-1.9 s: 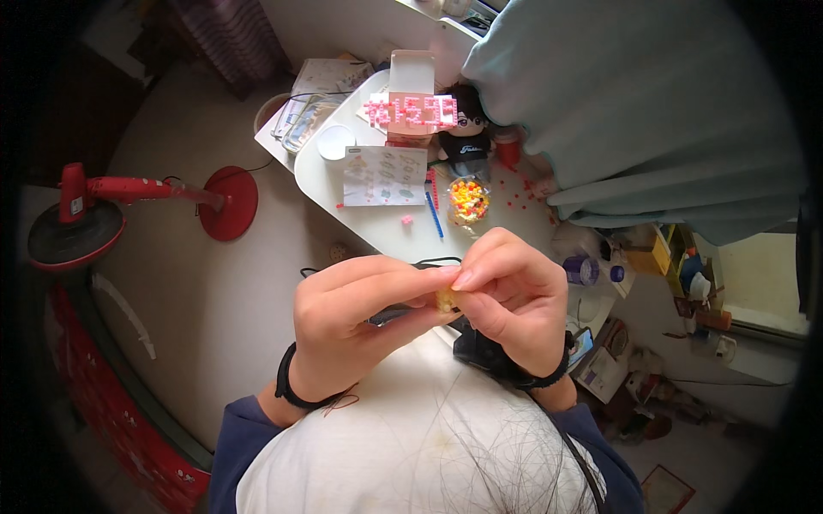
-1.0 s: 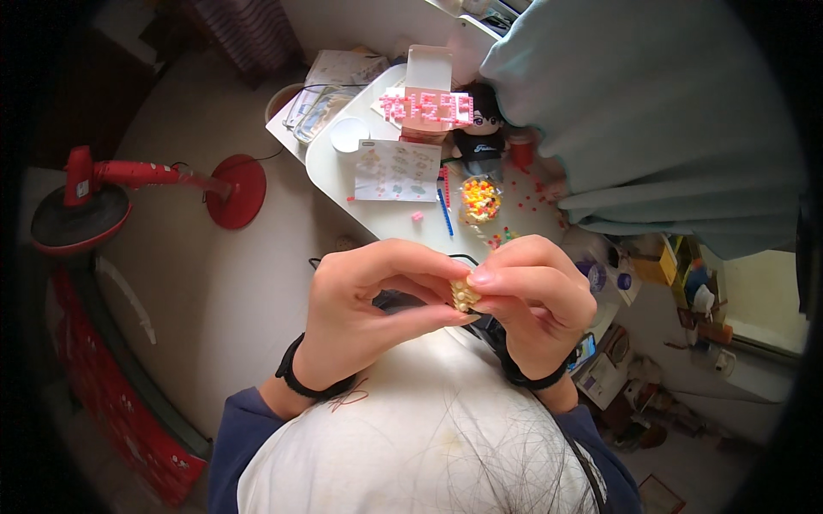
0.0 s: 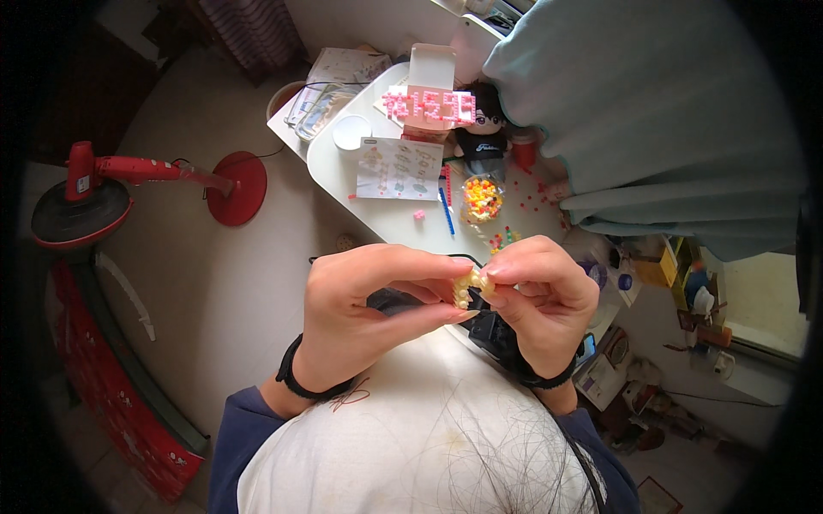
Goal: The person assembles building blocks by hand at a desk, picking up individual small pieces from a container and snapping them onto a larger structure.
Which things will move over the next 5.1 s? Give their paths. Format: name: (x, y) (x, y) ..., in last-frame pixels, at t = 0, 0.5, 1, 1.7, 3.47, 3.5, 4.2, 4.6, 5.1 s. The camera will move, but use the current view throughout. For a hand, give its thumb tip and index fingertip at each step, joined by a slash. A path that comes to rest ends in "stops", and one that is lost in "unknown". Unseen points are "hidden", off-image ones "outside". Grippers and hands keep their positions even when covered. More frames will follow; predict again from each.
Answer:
left hand: (457, 315)/(461, 264) (461, 319)/(461, 266) (462, 316)/(462, 263) (461, 317)/(461, 264) (466, 316)/(467, 270) (465, 315)/(466, 270) (465, 311)/(469, 268) (458, 306)/(463, 267) (451, 317)/(463, 287)

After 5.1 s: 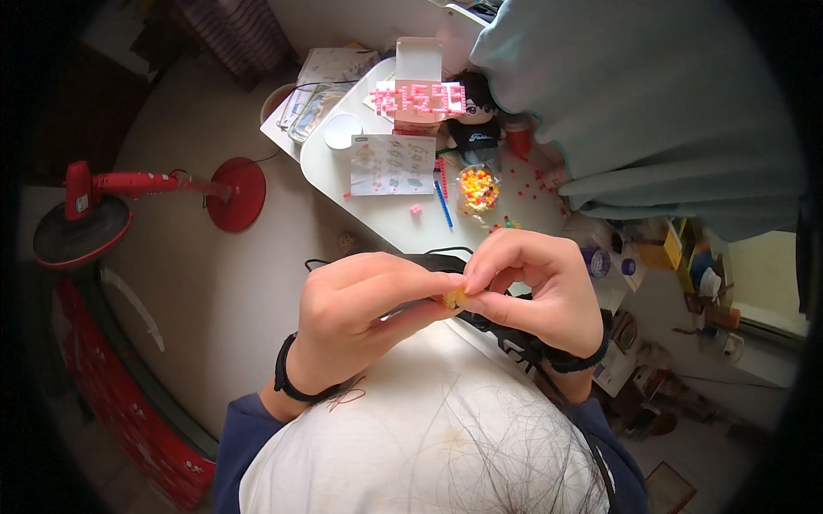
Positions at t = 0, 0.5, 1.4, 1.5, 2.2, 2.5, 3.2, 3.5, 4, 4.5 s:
pale yellow block assembly: (453, 299) (462, 303) (458, 309) (459, 311) (439, 280) (407, 267) (366, 258) (331, 241) (290, 208) (267, 198)
small pale yellow block: hidden hidden hidden hidden (477, 282) (450, 275) (384, 256) (346, 243) (301, 215) hidden
left hand: (444, 314)/(453, 282) (453, 318)/(466, 284) (445, 324)/(458, 291) (445, 326)/(458, 294) (429, 297)/(435, 258) (404, 277)/(408, 254) (357, 272)/(369, 239) (321, 243)/(331, 222) (272, 190)/(295, 195) (271, 225)/(259, 170)
right hand: (473, 302)/(476, 284) (481, 308)/(489, 275) (475, 314)/(474, 276) (474, 317)/(471, 278) (477, 282)/(478, 265) (450, 291)/(451, 268) (389, 264)/(394, 244) (352, 253)/(354, 233) (308, 223)/(311, 203) (276, 200)/(276, 193)

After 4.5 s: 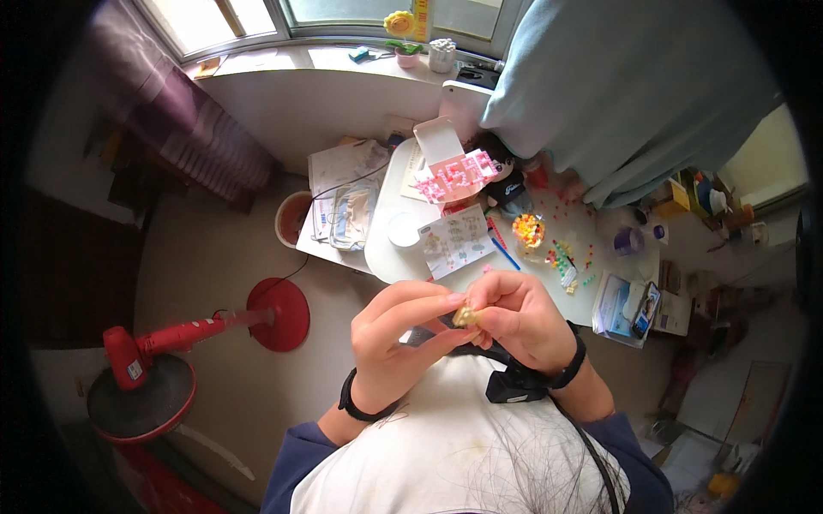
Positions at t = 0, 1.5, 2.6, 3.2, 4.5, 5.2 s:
pale yellow block assembly: (464, 316) (474, 325) (459, 325) (467, 333) (462, 344) (453, 338)
small pale yellow block: hidden (499, 315) (488, 312) (479, 326) (479, 331) (467, 327)
left hand: (466, 333)/(459, 298) (468, 343)/(471, 303) (448, 343)/(457, 305) (461, 353)/(454, 322) (459, 361)/(460, 326) (460, 356)/(450, 321)
right hand: (478, 314)/(468, 309) (502, 323)/(504, 302) (483, 316)/(488, 296) (472, 333)/(480, 313) (476, 341)/(476, 318) (467, 336)/(463, 317)

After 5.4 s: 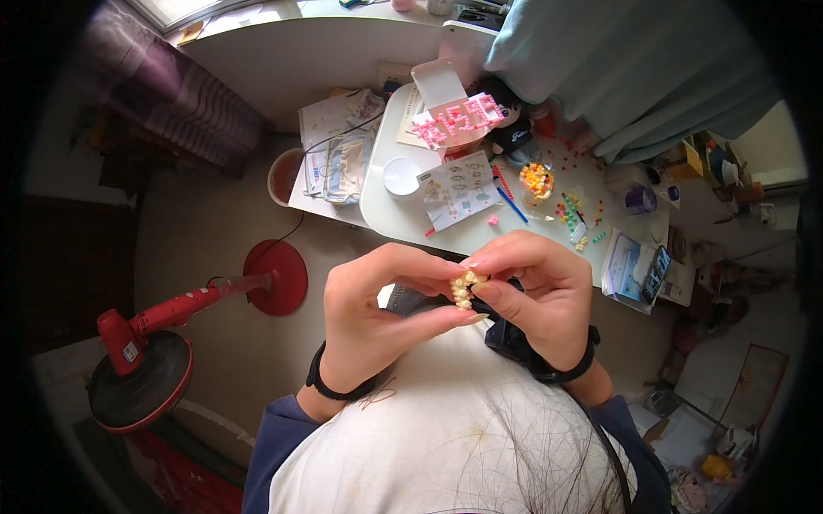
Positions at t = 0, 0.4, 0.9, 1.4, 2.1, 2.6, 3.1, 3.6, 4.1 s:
pale yellow block assembly: (463, 290) (458, 287) (455, 284) (457, 285) (459, 289) (459, 296) (456, 296) (466, 309) (457, 295)
small pale yellow block: (477, 278) (473, 271) (473, 269) (473, 280) (472, 289) hidden hidden hidden (506, 288)
left hand: (470, 315)/(455, 267) (468, 310)/(456, 262) (462, 308)/(447, 261) (461, 306)/(446, 265) (464, 310)/(450, 270) (464, 314)/(451, 276) (458, 314)/(445, 279) (459, 329)/(458, 293) (457, 322)/(445, 279)
right hand: (479, 289)/(474, 265) (472, 281)/(471, 257) (474, 275)/(476, 254) (473, 284)/(478, 267) (480, 290)/(479, 274) (482, 303)/(478, 281) (480, 309)/(476, 291) (476, 310)/(478, 291) (498, 298)/(519, 273)

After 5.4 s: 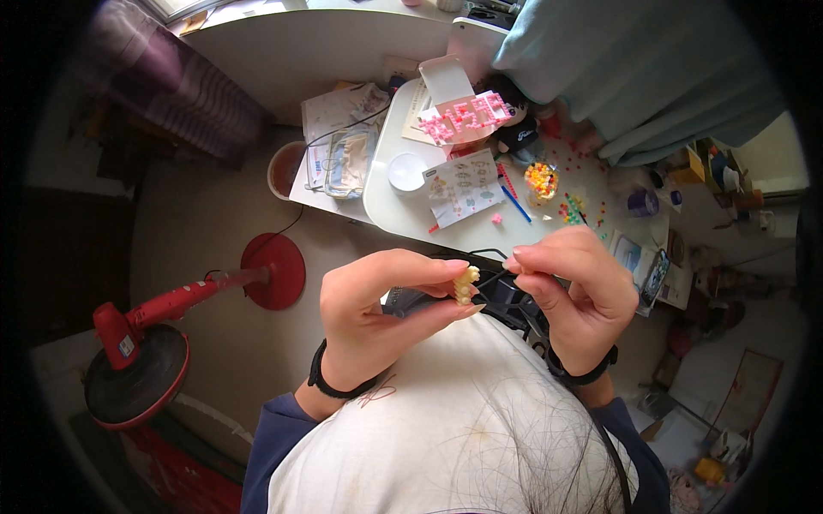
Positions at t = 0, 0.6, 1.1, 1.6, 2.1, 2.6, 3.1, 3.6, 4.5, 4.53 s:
pale yellow block assembly: (465, 285) (472, 295) (476, 309) (478, 317) (477, 320) (480, 320) (480, 321) (474, 318) (483, 314) (483, 314)
left hand: (468, 307)/(456, 263) (472, 315)/(465, 271) (477, 329)/(472, 284) (478, 338)/(473, 296) (477, 336)/(475, 298) (479, 337)/(478, 299) (478, 339)/(474, 305) (474, 333)/(468, 301) (483, 330)/(477, 297) (483, 331)/(477, 298)
right hand: (512, 281)/(517, 258) (500, 296)/(503, 279) (495, 320)/(503, 305) (490, 323)/(501, 309) stops

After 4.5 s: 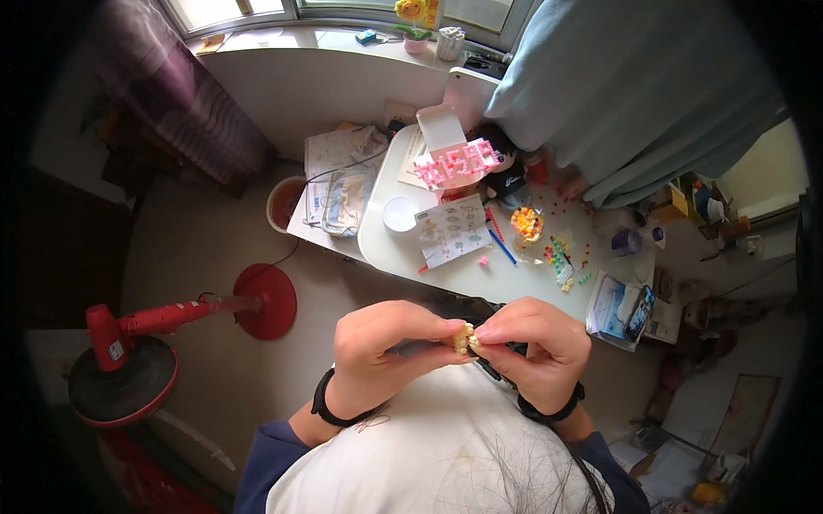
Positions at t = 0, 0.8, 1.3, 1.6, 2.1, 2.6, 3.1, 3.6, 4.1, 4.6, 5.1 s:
pale yellow block assembly: (462, 339) (452, 336) (449, 335) (452, 339) (453, 347) (456, 352) (457, 338) (472, 335) (479, 310) (536, 324) (573, 337)
left hand: (461, 355)/(456, 323) (451, 353)/(446, 320) (451, 351)/(444, 321) (452, 354)/(446, 326) (448, 359)/(452, 335) (446, 365)/(450, 337) (450, 353)/(452, 322) (462, 355)/(481, 320) (473, 325)/(495, 296) (547, 337)/(538, 315) (582, 346)/(572, 328)
right hand: (478, 346)/(483, 330) (469, 343)/(469, 326) (470, 344)/(468, 327) (470, 346)/(470, 330) (464, 349)/(465, 325) (464, 353)/(460, 339) (471, 335)/(460, 326) (469, 343)/(479, 340) (630, 261)/(620, 261) (568, 265)/(567, 267) (530, 222)/(531, 221)

